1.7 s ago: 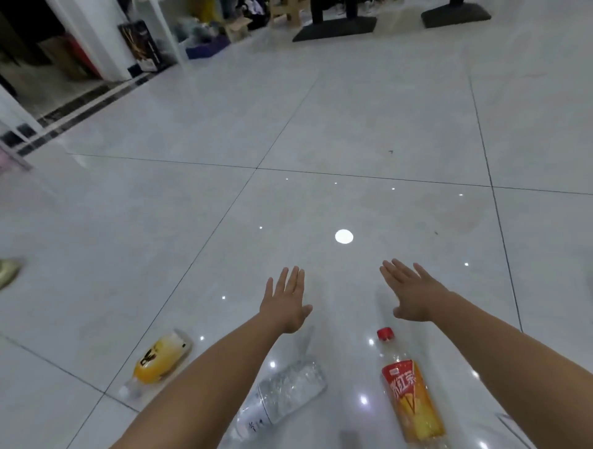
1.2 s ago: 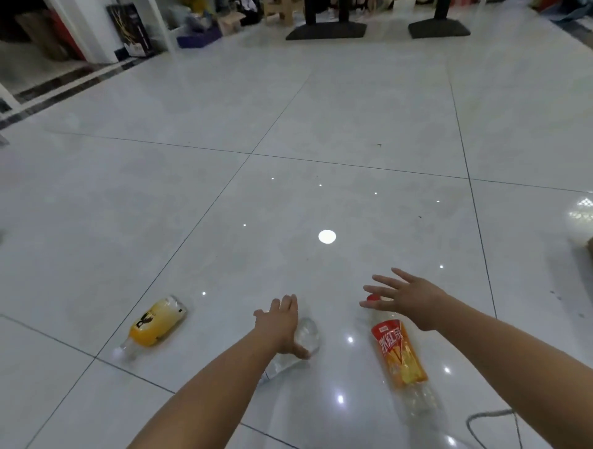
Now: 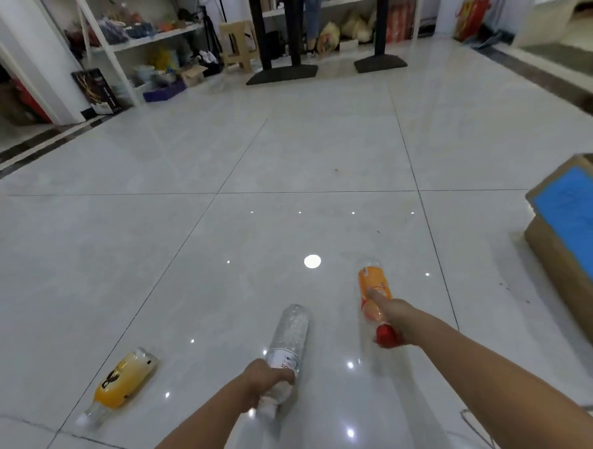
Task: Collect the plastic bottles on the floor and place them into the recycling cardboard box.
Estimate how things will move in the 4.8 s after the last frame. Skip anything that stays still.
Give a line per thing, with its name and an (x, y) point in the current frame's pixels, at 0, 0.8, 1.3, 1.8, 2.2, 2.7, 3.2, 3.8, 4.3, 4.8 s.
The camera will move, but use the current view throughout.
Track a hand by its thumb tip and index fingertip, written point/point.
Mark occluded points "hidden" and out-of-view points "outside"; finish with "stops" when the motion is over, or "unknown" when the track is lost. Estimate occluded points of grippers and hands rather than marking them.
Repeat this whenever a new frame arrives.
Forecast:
clear water bottle with white label and cap: (286, 352) outside outside outside stops
iced tea bottle with red cap and orange label: (375, 296) outside outside outside stops
yellow-labeled juice bottle: (121, 382) (121, 382) (121, 382) (121, 382) (121, 382) (121, 382) (120, 378) (119, 383) outside outside
left hand: (294, 384)/(285, 379) outside outside outside (370, 233)/(352, 205) (123, 355)/(93, 334) (116, 402)/(80, 374) (113, 417)/(96, 415) outside outside

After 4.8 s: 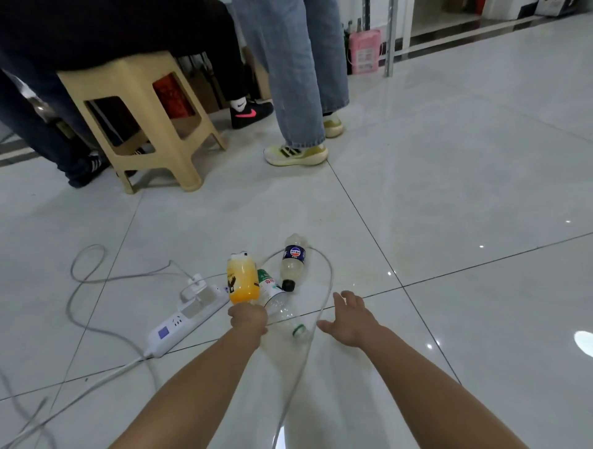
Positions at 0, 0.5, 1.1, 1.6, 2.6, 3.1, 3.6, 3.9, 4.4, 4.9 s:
yellow-labeled juice bottle: (243, 280) (245, 301) (278, 275) (585, 232) hidden hidden hidden hidden hidden hidden
clear bottle with green and white label: (276, 301) (274, 292) (313, 265) outside hidden hidden hidden hidden hidden hidden
left hand: (261, 311)/(243, 311) (273, 322)/(276, 317) (301, 304)/(298, 300) (577, 284)/outside unknown
right hand: (317, 319)/(336, 288) (284, 319)/(301, 316) (316, 308)/(338, 294) outside unknown

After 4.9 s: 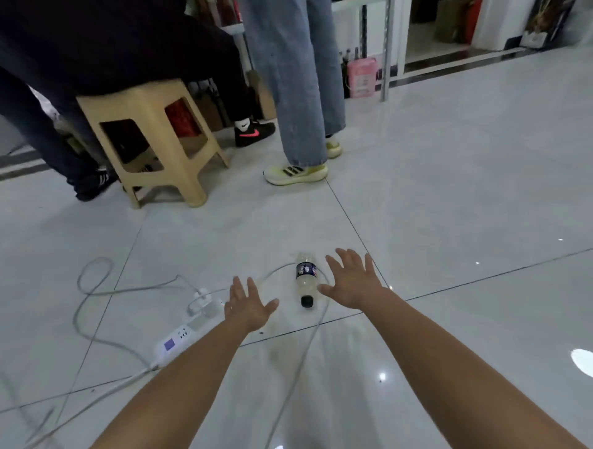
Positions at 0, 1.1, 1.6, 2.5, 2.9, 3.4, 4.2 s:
bottle with dark blue label and black cap: (307, 278) (328, 270) (583, 249) hidden hidden hidden hidden
left hand: (276, 297)/(247, 275) (342, 287)/(338, 289) outside/(566, 286) unknown
right hand: (317, 282)/(328, 251) (389, 285)/(403, 258) outside unknown

